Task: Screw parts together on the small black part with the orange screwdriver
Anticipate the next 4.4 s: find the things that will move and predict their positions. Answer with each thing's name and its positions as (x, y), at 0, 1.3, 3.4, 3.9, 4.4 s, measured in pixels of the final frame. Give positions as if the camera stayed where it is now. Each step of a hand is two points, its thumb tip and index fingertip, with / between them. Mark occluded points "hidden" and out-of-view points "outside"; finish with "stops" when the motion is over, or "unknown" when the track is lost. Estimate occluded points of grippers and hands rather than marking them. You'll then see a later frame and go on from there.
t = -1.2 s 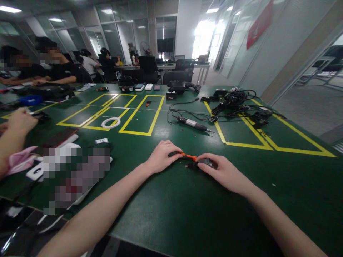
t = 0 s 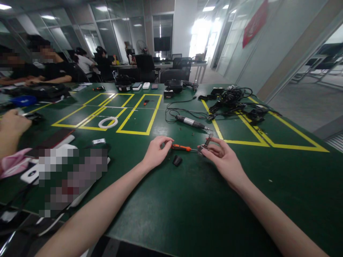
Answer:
long black plastic housing: (210, 148) (340, 183) stops
right hand: (201, 148)/(205, 141) (244, 164)/(237, 156) unknown

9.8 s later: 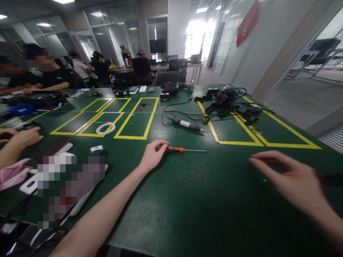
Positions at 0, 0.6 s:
right hand: (233, 163)/(233, 165) (171, 163)/(172, 164)

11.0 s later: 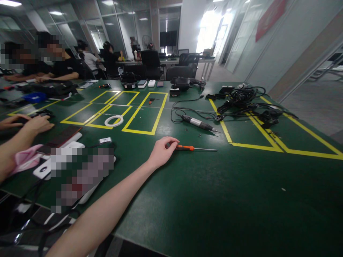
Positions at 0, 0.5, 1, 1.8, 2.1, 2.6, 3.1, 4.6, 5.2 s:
orange screwdriver: (191, 148) (191, 148) (191, 149) (210, 144) (270, 118) (218, 154) (223, 152) (222, 147) (220, 152)
small black part: hidden hidden (261, 203) (202, 172) (204, 171) (197, 171) stops
left hand: (176, 143)/(179, 144) (176, 143)/(179, 144) (182, 154)/(184, 147) (212, 148)/(212, 138) (200, 175)/(216, 156) (202, 184)/(198, 171) (204, 186)/(197, 172) (203, 184)/(192, 170) (202, 183)/(196, 169)

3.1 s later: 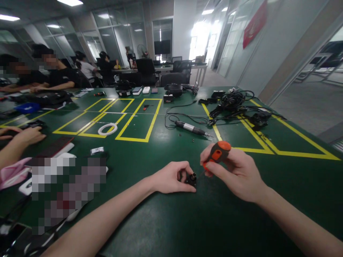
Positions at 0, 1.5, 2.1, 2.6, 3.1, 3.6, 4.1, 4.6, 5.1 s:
orange screwdriver: (212, 160) (210, 154) (209, 159) (208, 156) (209, 153) (213, 156) (212, 157) (208, 161) (205, 162)
left hand: (198, 195)/(191, 180) (197, 192)/(186, 177) (196, 192)/(191, 176) (196, 193)/(192, 179) (195, 193)/(191, 180) (191, 189)/(191, 180) (189, 190)/(191, 179) stops
right hand: (203, 163)/(203, 165) (200, 161)/(198, 161) (199, 168)/(198, 167) (198, 166)/(197, 165) (199, 161)/(195, 159) (202, 165)/(200, 160) (201, 167)/(199, 165) (198, 171)/(197, 168) (199, 177)/(193, 161)

